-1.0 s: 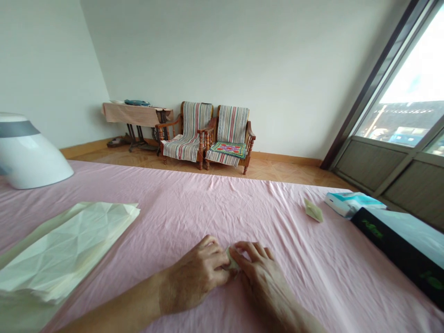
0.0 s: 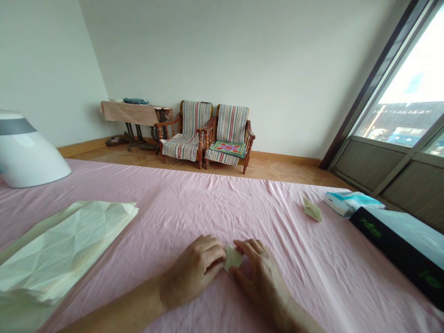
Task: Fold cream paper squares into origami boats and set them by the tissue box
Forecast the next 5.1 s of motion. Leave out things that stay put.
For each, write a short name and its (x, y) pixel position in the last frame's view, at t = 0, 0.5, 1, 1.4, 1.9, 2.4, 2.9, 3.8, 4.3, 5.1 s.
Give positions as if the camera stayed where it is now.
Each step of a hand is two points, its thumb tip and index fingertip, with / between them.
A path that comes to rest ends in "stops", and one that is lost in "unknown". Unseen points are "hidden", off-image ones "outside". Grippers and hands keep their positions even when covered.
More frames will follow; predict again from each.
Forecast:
left hand: (223, 263)/(227, 268) (223, 256)/(229, 246) (225, 255)/(230, 261) (228, 257)/(233, 263) (226, 252)/(228, 259) (220, 252)/(223, 257) (218, 245)/(219, 250) (211, 242)/(211, 248) (212, 251)/(219, 259) (220, 255)/(222, 253)
right hand: (237, 267)/(232, 247) (241, 260)/(233, 244) (242, 258)/(235, 260) (239, 259)/(232, 263) (243, 256)/(238, 264) (246, 260)/(241, 257) (248, 252)/(245, 261) (252, 257)/(248, 259) (248, 265)/(232, 265) (253, 275)/(241, 270)

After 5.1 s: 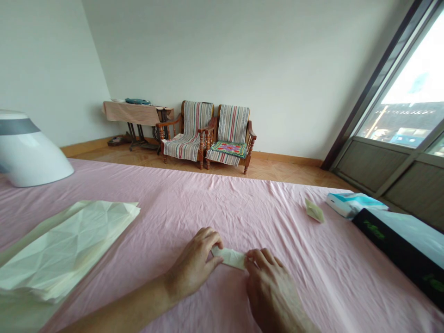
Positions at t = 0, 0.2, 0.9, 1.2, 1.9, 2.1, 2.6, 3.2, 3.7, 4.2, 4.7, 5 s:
cream paper boat: (231, 258) (233, 258) (236, 264) (236, 266) (239, 259) (240, 258) (239, 259) (239, 251) (274, 217) (294, 208) stops
left hand: (221, 256)/(223, 254) (221, 257)/(228, 248) (223, 254)/(229, 264) (225, 255)/(232, 263) (226, 261)/(239, 265) (231, 262)/(243, 264) (230, 260)/(232, 271) (227, 259)/(237, 261) (226, 258)/(237, 258) (225, 260)/(234, 268) stops
right hand: (254, 276)/(242, 271) (250, 270)/(245, 261) (252, 262)/(246, 268) (250, 266)/(236, 258) (252, 267)/(240, 266) (253, 266)/(240, 268) (254, 264)/(242, 269) (248, 273)/(246, 282) (284, 230)/(283, 234) (297, 212)/(299, 214) (297, 215)/(301, 213) (317, 218)/(315, 213)

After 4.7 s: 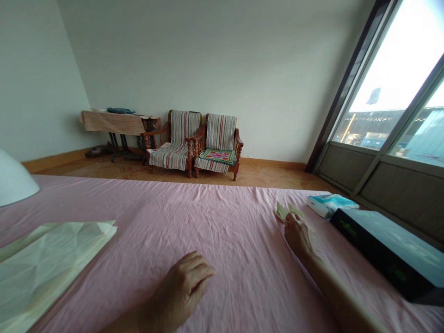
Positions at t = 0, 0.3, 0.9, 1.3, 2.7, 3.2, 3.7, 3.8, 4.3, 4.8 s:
left hand: (209, 275)/(218, 283) (208, 274)/(218, 282) (262, 254)/(273, 247) (279, 227)/(284, 217) (291, 220)/(288, 216) (291, 220)/(287, 215) (289, 219)/(286, 214) (289, 220)/(286, 214) (286, 218)/(283, 212) unknown
right hand: (281, 220)/(285, 218) (299, 222)/(297, 217) (304, 221)/(301, 222) (304, 222)/(301, 225) (301, 222)/(297, 222) stops

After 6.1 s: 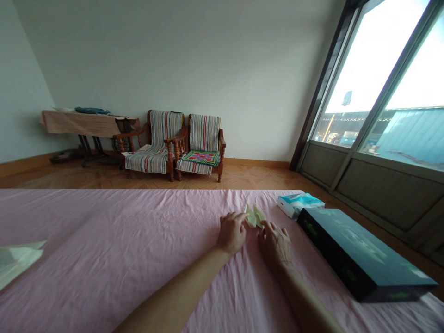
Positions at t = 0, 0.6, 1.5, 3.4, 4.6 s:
left hand: (243, 226)/(250, 218) (244, 229)/(252, 224) (244, 224)/(247, 230) unknown
right hand: (264, 230)/(260, 226) (266, 228)/(263, 231) (266, 229)/(263, 230) (261, 224)/(257, 219) (152, 295)/(151, 307)

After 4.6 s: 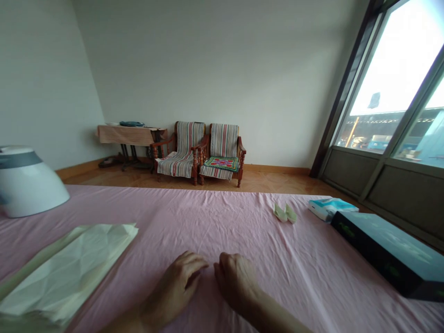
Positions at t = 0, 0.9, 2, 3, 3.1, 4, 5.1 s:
creased cream paper square: (76, 265) (61, 278) (58, 281) (111, 274) (141, 268) (206, 274) (206, 257)
left hand: (199, 274)/(216, 270) (58, 313)/(83, 277) (62, 300)/(56, 306) (147, 272)/(151, 273) (172, 285)/(173, 285) (191, 281)/(195, 290) (190, 266)/(200, 256)
right hand: (222, 262)/(223, 271) (213, 271)/(217, 281) (214, 271)/(218, 281) (213, 270)/(211, 265) (211, 274)/(206, 255) (233, 289)/(227, 284) (229, 265)/(226, 255)

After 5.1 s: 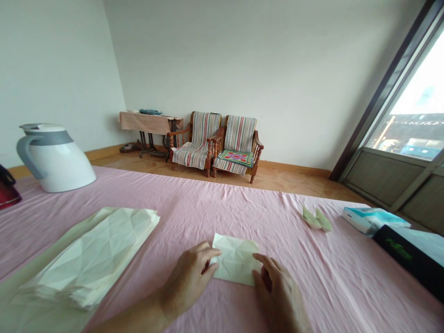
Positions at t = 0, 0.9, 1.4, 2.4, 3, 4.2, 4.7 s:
left hand: (215, 264)/(225, 255) (215, 263)/(225, 261) (220, 261)/(227, 265) (229, 268)/(239, 254) (228, 266)/(241, 254) (227, 281)/(236, 258) (219, 280)/(229, 278)
right hand: (257, 269)/(253, 257) (258, 270)/(251, 257) (259, 271)/(246, 261) (255, 248)/(253, 247) (259, 248)/(252, 237) (233, 301)/(237, 258) (236, 297)/(244, 269)

